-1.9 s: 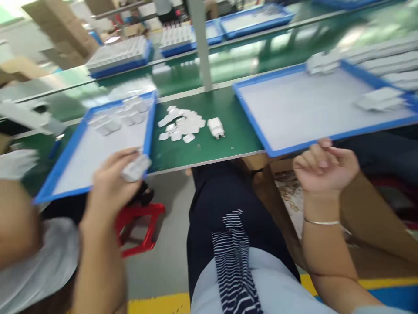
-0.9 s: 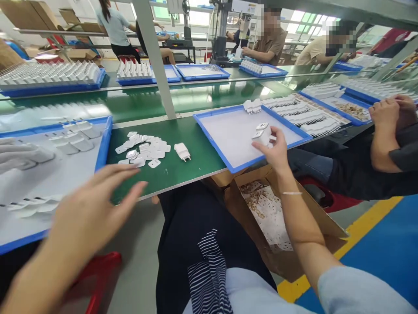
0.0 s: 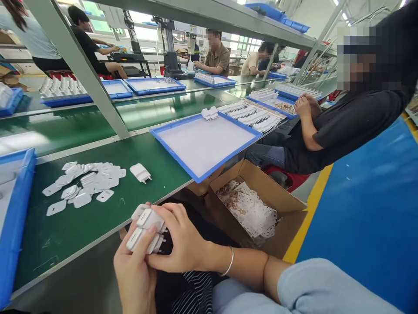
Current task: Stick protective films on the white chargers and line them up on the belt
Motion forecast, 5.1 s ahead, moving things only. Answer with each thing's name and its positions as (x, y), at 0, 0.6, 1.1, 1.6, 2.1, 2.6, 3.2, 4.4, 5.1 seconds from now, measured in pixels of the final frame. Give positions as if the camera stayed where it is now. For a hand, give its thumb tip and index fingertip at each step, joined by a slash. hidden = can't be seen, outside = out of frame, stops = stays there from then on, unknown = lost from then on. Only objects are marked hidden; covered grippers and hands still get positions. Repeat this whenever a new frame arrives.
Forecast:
pair of white chargers: (146, 232) (136, 241) (147, 270) (146, 263) (149, 265) (150, 268) (153, 268) (154, 268) (156, 270)
small white square film: hidden hidden (166, 230) (169, 222) (175, 239) (171, 249) (172, 249) (173, 250) (178, 249)
left hand: (155, 220)/(146, 211) (158, 226)/(146, 214) (186, 263)/(178, 235) (185, 255)/(174, 231) (181, 253)/(173, 233) (181, 256)/(175, 237) (184, 255)/(178, 236) (187, 253)/(182, 235) (189, 255)/(184, 237)
right hand: (148, 259)/(150, 208) (152, 260)/(151, 220) (166, 223)/(166, 225) (169, 227)/(173, 220) (176, 235)/(170, 230) (171, 249)/(166, 248) (168, 254)/(178, 221) (171, 254)/(181, 220) (177, 256)/(183, 221)

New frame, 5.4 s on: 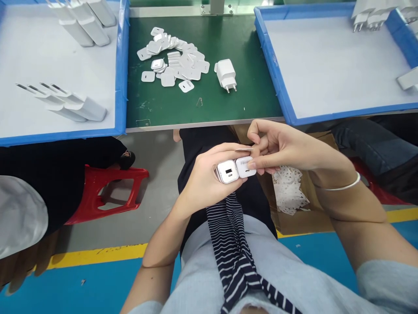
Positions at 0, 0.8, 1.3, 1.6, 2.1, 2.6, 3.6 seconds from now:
pair of white chargers: (236, 170) (233, 170) (231, 170) (230, 171) (224, 168) (224, 170) (228, 170)
small white square film: (246, 167) (243, 166) (242, 167) (240, 168) (230, 161) hidden hidden
small white square film: (244, 149) (241, 150) (240, 151) (237, 151) (241, 155) (224, 170) (226, 170)
left hand: (251, 177)/(257, 160) (251, 179)/(256, 157) (248, 174)/(257, 156) (245, 173)/(251, 158) (234, 166)/(241, 150) (239, 169)/(240, 149) (235, 166)/(243, 152)
right hand: (247, 176)/(261, 145) (249, 155)/(254, 148) (240, 164)/(251, 151) (239, 165)/(251, 148) (240, 160)/(241, 144) (224, 176)/(226, 162) (224, 177)/(231, 165)

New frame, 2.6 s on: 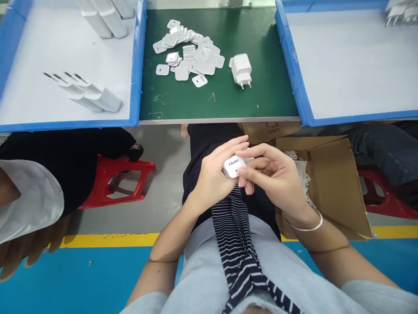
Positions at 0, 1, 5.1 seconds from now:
pair of white chargers: (234, 167) (238, 167) (89, 54)
pair of white chargers: (402, 10) hidden (343, 57)
right hand: (235, 172)/(238, 159) (235, 173)/(242, 161) (297, 85)/(334, 43)

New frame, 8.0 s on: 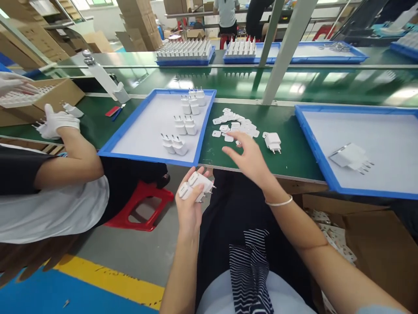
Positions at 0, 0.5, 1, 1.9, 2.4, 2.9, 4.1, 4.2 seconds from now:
pair of white chargers: (195, 186) (207, 185) (211, 185) (239, 193) (250, 196) (250, 199) (263, 199) (263, 199)
small white square film: hidden hidden (236, 116) (259, 179) (276, 189) (265, 179) (271, 193) (271, 193)
left hand: (205, 182)/(196, 169) (220, 186)/(211, 172) (224, 187)/(216, 172) (248, 208)/(251, 185) (262, 216)/(271, 192) (273, 221)/(273, 191) (271, 202)/(275, 182) (271, 202)/(275, 182)
right hand: (226, 150)/(223, 137) (232, 123)/(234, 120) (236, 117)/(235, 116) (264, 190)/(262, 187) (280, 195)/(274, 173) (267, 179)/(264, 180) (272, 195)/(271, 188) (271, 195)/(270, 188)

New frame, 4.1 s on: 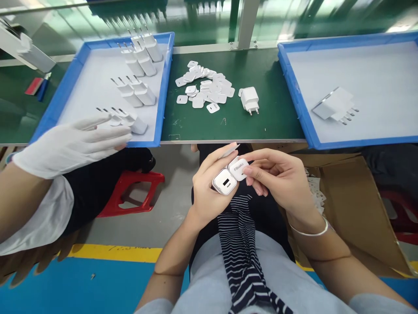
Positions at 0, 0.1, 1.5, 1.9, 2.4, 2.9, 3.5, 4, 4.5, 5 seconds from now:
small white square film: (238, 168) (238, 168) (234, 171) (232, 173) (232, 160) hidden hidden hidden (236, 170) (232, 170)
small white square film: (231, 150) (230, 150) (230, 153) (235, 152) (223, 175) (223, 177) (225, 179) (227, 178) (223, 180) (219, 181)
left hand: (241, 177)/(242, 154) (241, 176)/(242, 155) (244, 183)/(239, 159) (242, 187)/(238, 162) (238, 172)/(238, 154) (238, 172)/(239, 157) (241, 174)/(242, 159) (241, 173)/(244, 160) (242, 178)/(241, 159) (241, 180)/(240, 161)
right hand: (240, 170)/(239, 162) (238, 170)/(238, 162) (234, 163)/(242, 154) (235, 149)/(245, 152) (221, 175)/(235, 173) (219, 179)/(235, 174) (220, 182)/(237, 175) (219, 180)/(238, 176) (229, 169)/(246, 164) (228, 179)/(237, 169)

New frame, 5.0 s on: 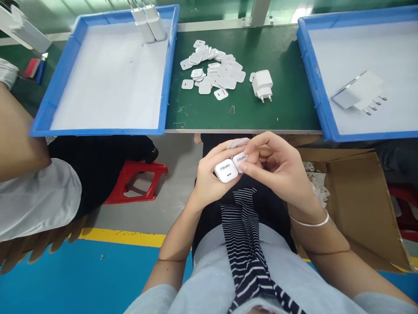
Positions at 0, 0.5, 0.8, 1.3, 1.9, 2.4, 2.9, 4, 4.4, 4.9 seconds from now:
pair of white chargers: (359, 92) (359, 92) (359, 92) (359, 92) (359, 92) (359, 92) (359, 92) (238, 155) (227, 157) (228, 175)
pair of white chargers: (233, 167) (230, 167) (229, 165) (242, 168) (255, 164) (169, 117) (105, 87) (121, 101) stops
small white square film: (241, 160) (240, 159) (238, 156) (251, 161) (262, 158) hidden hidden hidden hidden hidden
small white square film: (226, 171) (223, 173) (222, 170) (231, 173) (241, 169) hidden hidden hidden hidden hidden
left hand: (249, 172)/(251, 150) (250, 178)/(250, 149) (248, 171)/(247, 148) (257, 174)/(261, 151) (270, 171)/(272, 145) (192, 123)/(183, 99) (174, 79)/(153, 89) (265, 165)/(249, 138) (251, 167)/(240, 141) (251, 194)/(250, 165)
right hand: (237, 169)/(247, 159) (228, 179)/(214, 171) (232, 177)/(218, 172) (241, 167)/(250, 150) (252, 173)/(261, 151) (277, 152)/(281, 133) (350, 107)/(360, 88) (234, 172)/(260, 136) (263, 161)/(256, 145) (256, 148)/(254, 153)

